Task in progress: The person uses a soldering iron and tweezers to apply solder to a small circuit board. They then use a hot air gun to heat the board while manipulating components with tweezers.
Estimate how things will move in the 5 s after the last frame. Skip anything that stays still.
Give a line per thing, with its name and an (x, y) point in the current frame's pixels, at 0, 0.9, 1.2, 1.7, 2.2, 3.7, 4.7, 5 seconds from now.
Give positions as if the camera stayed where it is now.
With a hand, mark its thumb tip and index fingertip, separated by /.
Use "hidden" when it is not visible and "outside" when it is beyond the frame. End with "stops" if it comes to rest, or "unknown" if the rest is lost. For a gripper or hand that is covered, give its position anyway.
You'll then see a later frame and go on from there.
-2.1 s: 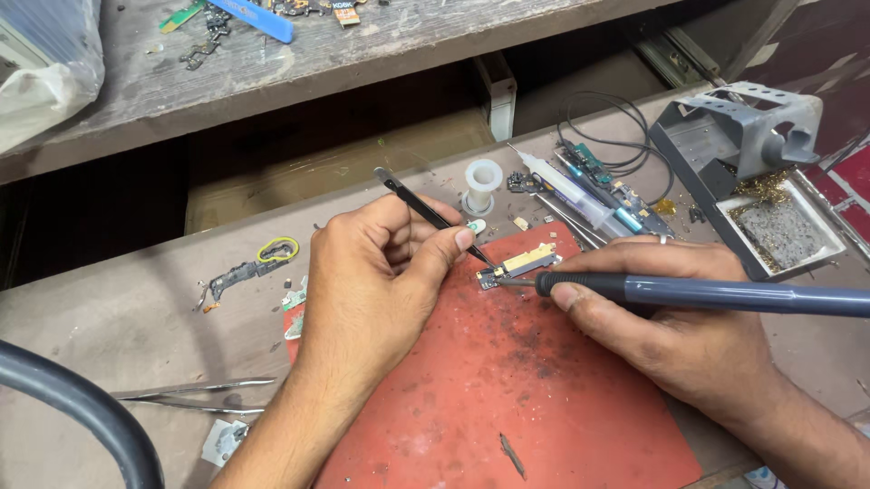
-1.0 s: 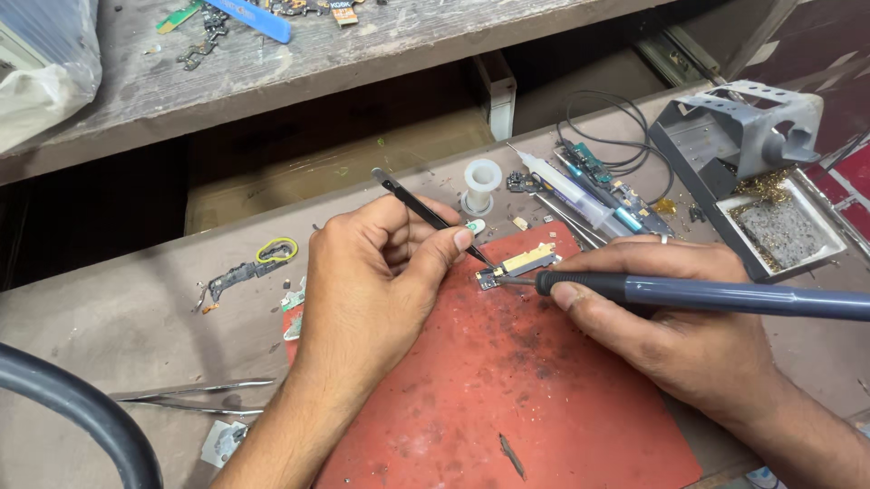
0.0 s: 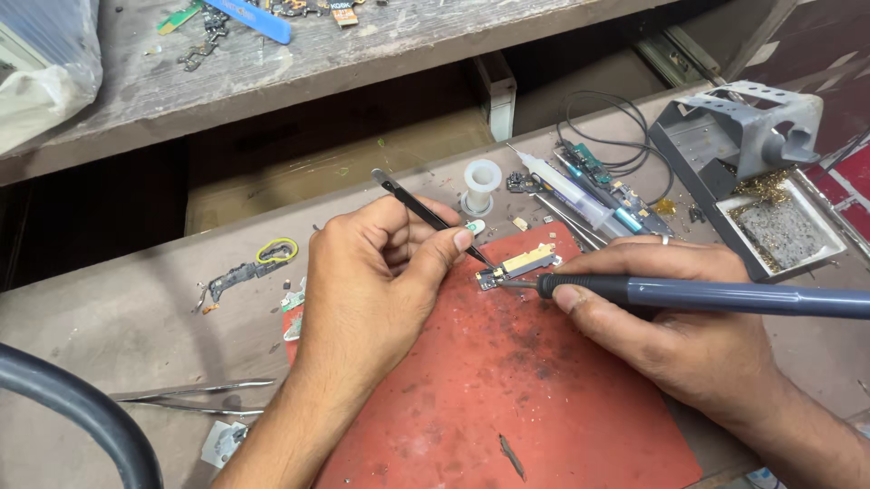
blue soldering iron with black grip: (687, 295) (689, 291) (698, 274) (694, 277) (694, 282) stops
right hand: (570, 297)/(563, 274) (574, 299)/(567, 275) (595, 278)/(584, 262) (583, 286)/(579, 264) stops

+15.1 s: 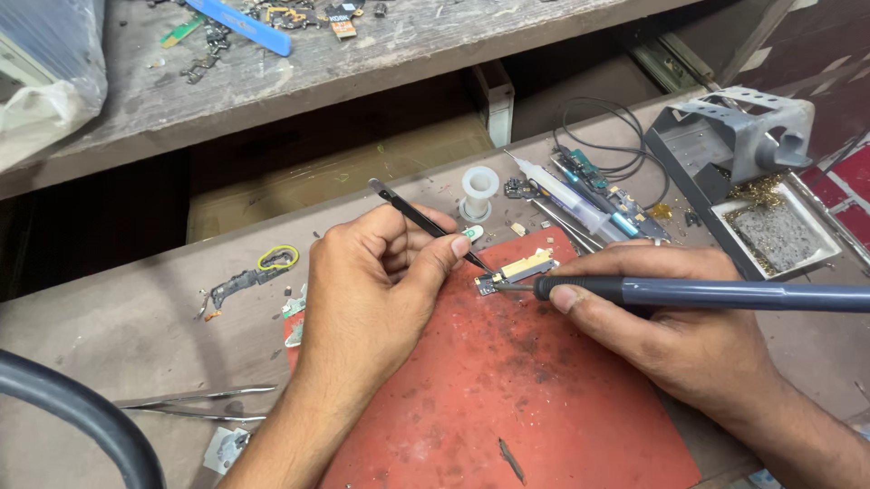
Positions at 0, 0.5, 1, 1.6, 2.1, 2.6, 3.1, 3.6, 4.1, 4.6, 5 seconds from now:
blue soldering iron with black grip: (685, 293) (710, 270) (717, 268) (719, 270) (719, 273) (720, 273) (721, 274) (717, 280) (718, 280) (729, 274) (729, 272)
dark flat metal tweezers: (430, 225) (432, 224) (455, 237) (457, 235) (451, 231) (436, 226) (425, 224) (424, 226) (424, 226) (473, 217) (502, 247)
small narrow circuit board: (515, 272) (515, 272) (515, 272) (515, 270) (517, 273) (514, 290) (504, 274) (502, 281) (490, 307) stops
left hand: (456, 242)/(453, 237) (460, 240)/(452, 232) (484, 258)/(474, 253) (481, 252)/(468, 251) (479, 250)/(472, 248) (462, 242)/(448, 221) (443, 226)/(427, 204) (435, 230)/(355, 162) (442, 240)/(438, 210) (474, 254)/(487, 185) (496, 287)/(500, 242)
right hand: (570, 301)/(561, 275) (609, 256)/(598, 243) (609, 255)/(596, 240) (608, 256)/(595, 239) (610, 255)/(595, 240) (610, 259)/(598, 239) (611, 259)/(598, 241) (604, 268)/(592, 246) (602, 268)/(593, 246) (626, 251)/(614, 230) (624, 251)/(615, 228)

